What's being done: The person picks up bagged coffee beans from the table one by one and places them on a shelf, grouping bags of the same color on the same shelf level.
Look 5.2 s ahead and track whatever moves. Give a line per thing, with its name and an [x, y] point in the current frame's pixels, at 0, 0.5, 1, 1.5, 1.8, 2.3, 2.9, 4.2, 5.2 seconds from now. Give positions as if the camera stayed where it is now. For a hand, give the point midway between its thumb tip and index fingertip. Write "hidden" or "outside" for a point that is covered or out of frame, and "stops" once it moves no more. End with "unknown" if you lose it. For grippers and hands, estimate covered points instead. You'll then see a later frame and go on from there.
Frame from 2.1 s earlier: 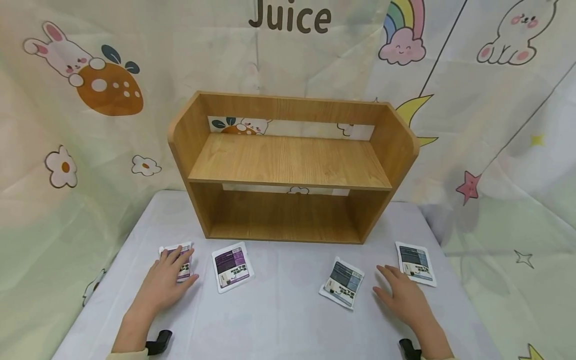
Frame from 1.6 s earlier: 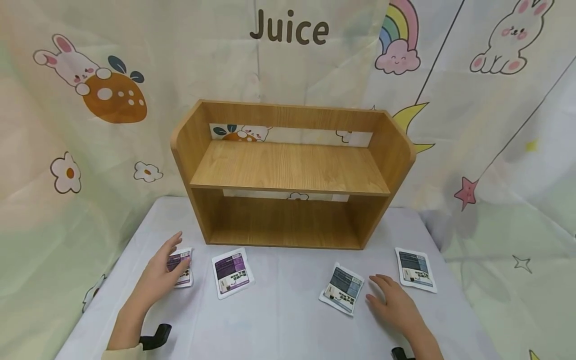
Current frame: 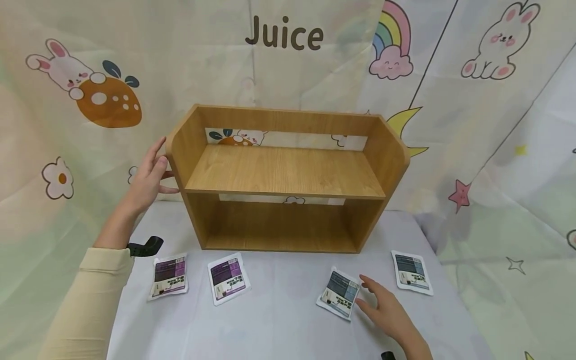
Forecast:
teal-labeled white coffee bag: [339, 293] [339, 293] [339, 293] [339, 293] [339, 293] [339, 293] [335, 289] [323, 253] [305, 211]
left hand: [167, 147] [174, 131] [184, 122] stops
right hand: [360, 290] [361, 294] [358, 294] [359, 293] [358, 289] [346, 287] [338, 285] [324, 248] [306, 207]

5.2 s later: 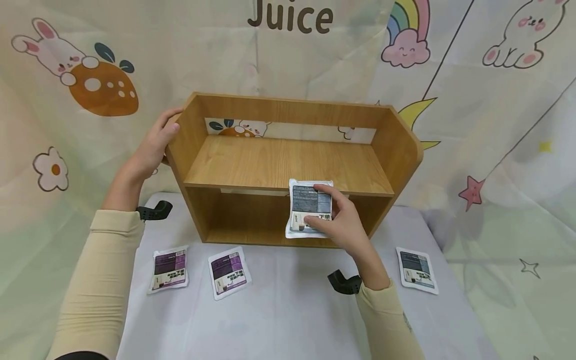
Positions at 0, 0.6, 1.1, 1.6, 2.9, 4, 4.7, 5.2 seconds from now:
teal-labeled white coffee bag: [310, 209] [290, 183] [269, 165] [250, 150] [243, 152] stops
right hand: [311, 204] [291, 176] [270, 156] [252, 141] [244, 143] [244, 147] [248, 147] [253, 147]

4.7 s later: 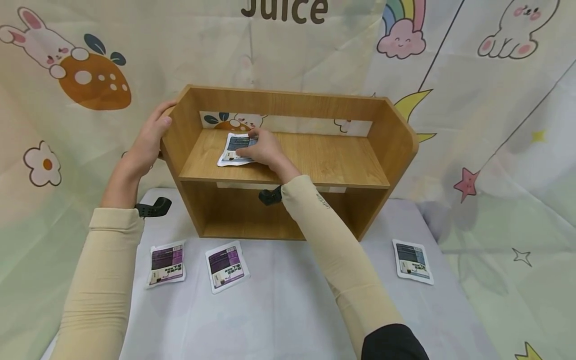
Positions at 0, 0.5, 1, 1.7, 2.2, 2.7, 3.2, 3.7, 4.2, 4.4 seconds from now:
right hand: [243, 141] [249, 141] [265, 141] [292, 156] [308, 177] [323, 185] [333, 193] [349, 201] [364, 211] [374, 213]

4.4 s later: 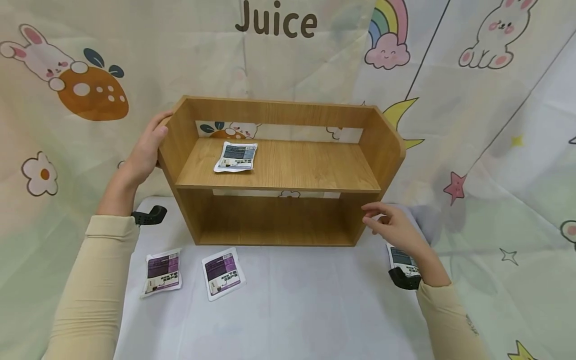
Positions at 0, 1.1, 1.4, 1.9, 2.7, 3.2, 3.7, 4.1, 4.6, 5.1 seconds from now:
teal-labeled white coffee bag: [402, 261] [402, 261] [402, 261] [402, 261] [407, 265] [405, 265] [399, 264] [388, 255] [374, 252] [363, 240]
right hand: [365, 216] [400, 239] [405, 245] [410, 252] [409, 258] [408, 259] [402, 257] [391, 248] [377, 244] [365, 234]

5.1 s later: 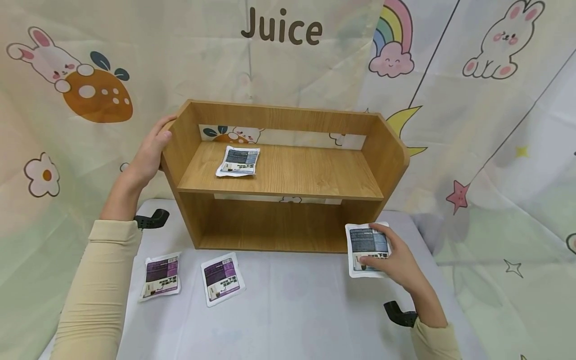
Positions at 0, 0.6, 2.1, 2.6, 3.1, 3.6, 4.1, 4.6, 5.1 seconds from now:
teal-labeled white coffee bag: [368, 250] [357, 228] [337, 174] [333, 165] [332, 163] [329, 162] [329, 163] stops
right hand: [367, 242] [357, 220] [336, 165] [333, 156] [331, 154] [328, 153] [327, 156] stops

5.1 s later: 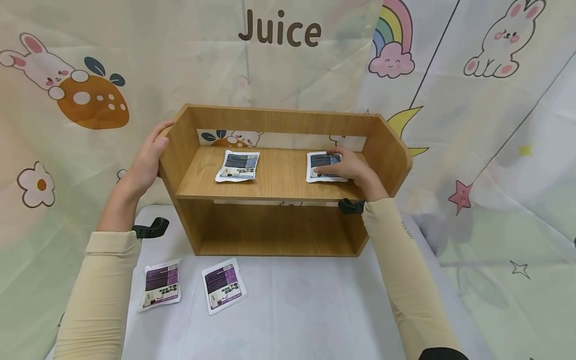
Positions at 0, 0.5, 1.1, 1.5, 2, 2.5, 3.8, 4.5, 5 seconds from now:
left hand: [170, 128] [170, 128] [169, 128] [170, 129] [169, 129] [169, 129] [169, 128] [165, 149] [165, 186]
right hand: [323, 159] [325, 160] [331, 158] [335, 154] [387, 130] [416, 130] [405, 146] stops

